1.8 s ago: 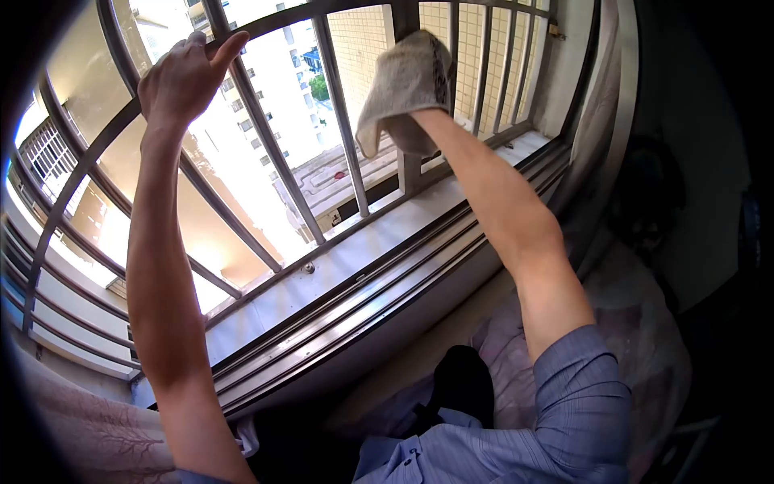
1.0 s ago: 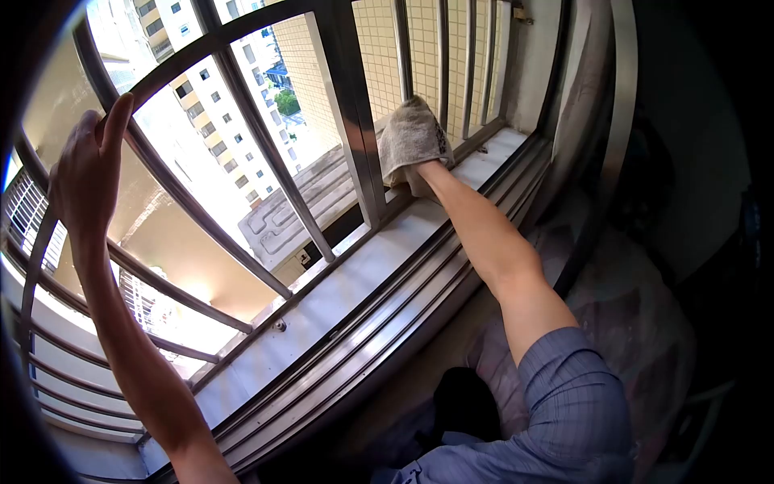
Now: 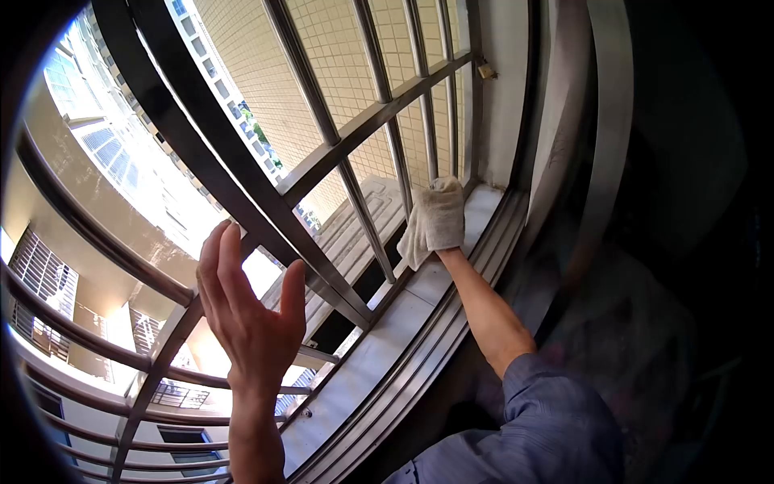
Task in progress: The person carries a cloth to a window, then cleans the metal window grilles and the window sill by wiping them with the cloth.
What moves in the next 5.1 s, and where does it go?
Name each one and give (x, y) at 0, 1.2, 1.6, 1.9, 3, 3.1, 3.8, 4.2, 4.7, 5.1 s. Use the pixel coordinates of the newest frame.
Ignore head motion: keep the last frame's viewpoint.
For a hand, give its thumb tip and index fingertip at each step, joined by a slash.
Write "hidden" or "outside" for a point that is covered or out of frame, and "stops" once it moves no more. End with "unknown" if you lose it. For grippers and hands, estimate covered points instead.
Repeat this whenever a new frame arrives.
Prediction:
grey cleaning cloth: (435, 220) (462, 168) (476, 176) (468, 193) (441, 231) (439, 249) (394, 292) (386, 331) (352, 344) (325, 383)
left hand: (293, 261)/(237, 223) (276, 214)/(228, 209) (275, 216)/(231, 207) (278, 216)/(233, 212) (276, 219)/(232, 215) (275, 218)/(235, 214) (278, 225)/(232, 216) (260, 233)/(224, 228) (259, 420)/(249, 417) (274, 472)/(271, 473)
right hand: (416, 206)/(421, 187) (451, 146)/(453, 143) (460, 167)/(461, 165) (455, 182)/(459, 188) (419, 231)/(419, 233) (418, 241)/(421, 246) (363, 300)/(366, 298) (359, 342)/(362, 346) (336, 361)/(331, 351) (325, 395)/(326, 393)

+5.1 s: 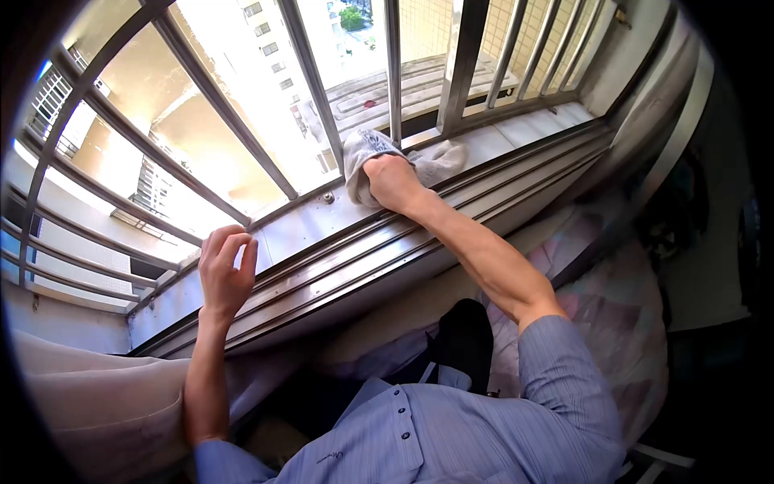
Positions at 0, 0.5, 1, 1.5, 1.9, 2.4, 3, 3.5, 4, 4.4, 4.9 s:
grey cleaning cloth: (385, 157) (360, 182) (324, 185) (288, 199) (279, 202) (155, 289) (218, 263) (225, 251) (192, 254) (205, 254) (144, 307)
left hand: (253, 243)/(248, 242) (209, 281)/(205, 282) (182, 285)/(182, 286) (144, 339)/(144, 341) (137, 315)/(138, 316) (148, 296)/(166, 280) (156, 311)/(159, 310) (159, 310)/(161, 309) (155, 312)/(157, 311) (156, 314)/(159, 314) (138, 324)/(142, 323)
right hand: (376, 173)/(375, 174) (345, 190)/(346, 188) (313, 199)/(319, 199) (281, 219)/(279, 216) (273, 223)/(275, 217) (166, 295)/(158, 292) (204, 239)/(204, 228) (226, 249)/(226, 238) (182, 264)/(174, 252) (200, 277)/(199, 265) (144, 296)/(136, 289)

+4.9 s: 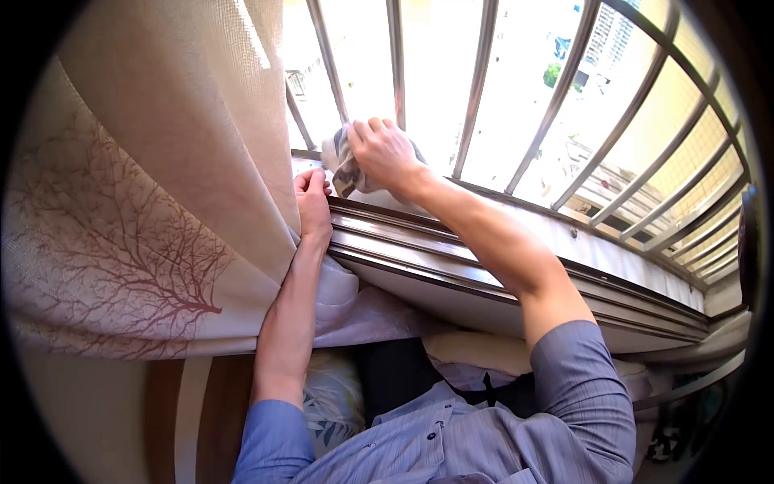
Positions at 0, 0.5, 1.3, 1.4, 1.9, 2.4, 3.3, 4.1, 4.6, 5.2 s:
grey cleaning cloth: (353, 161) (382, 188) (305, 122) (319, 145) (308, 138) (297, 147) (667, 287) (702, 305) (671, 281) (653, 254)
left hand: (322, 168)/(326, 171) (321, 171)/(325, 174) (323, 127)/(317, 109) (339, 143)/(338, 125) (302, 144)/(298, 131) (299, 147)/(295, 137) (632, 290)/(644, 262) (612, 301)/(611, 267) (609, 298)/(618, 271) (468, 198)/(461, 194)
right hand: (368, 152)/(363, 138) (398, 185)/(402, 178) (460, 241)/(467, 226) (460, 240)/(467, 230) (459, 241)/(466, 231) (458, 239)/(466, 232) (687, 280)/(685, 272) (699, 299)/(700, 297) (663, 276)/(661, 277) (659, 256)/(663, 247)

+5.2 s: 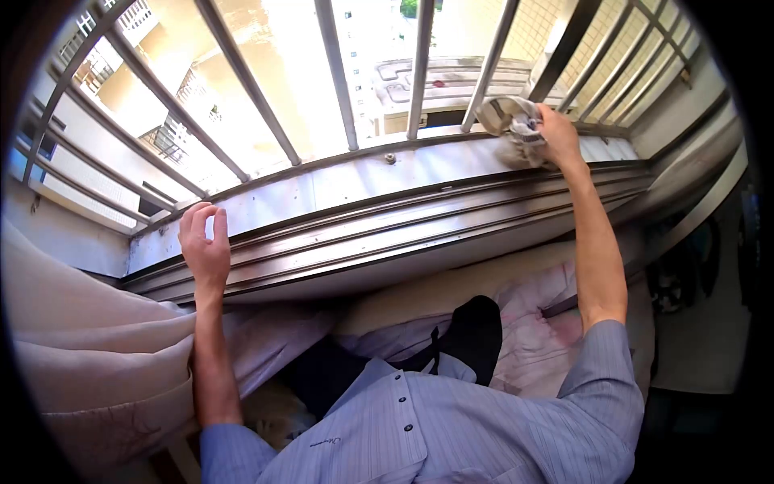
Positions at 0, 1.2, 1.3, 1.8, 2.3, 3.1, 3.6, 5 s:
grey cleaning cloth: (515, 127) (276, 198) (226, 220) (148, 220) (117, 254) (275, 191) (566, 166) (573, 187)
left hand: (222, 210)/(217, 211) (124, 285)/(122, 284) (125, 280)/(124, 279) (125, 289)/(124, 285) (128, 293)/(129, 288) (124, 278)/(126, 279) (344, 213)/(339, 203) (546, 214)/(557, 203)
right hand: (525, 126)/(526, 113) (301, 195)/(293, 202) (238, 216)/(236, 224) (157, 210)/(156, 214) (123, 251)/(119, 249) (295, 140)/(277, 135) (546, 183)/(554, 178) (564, 183)/(568, 183)

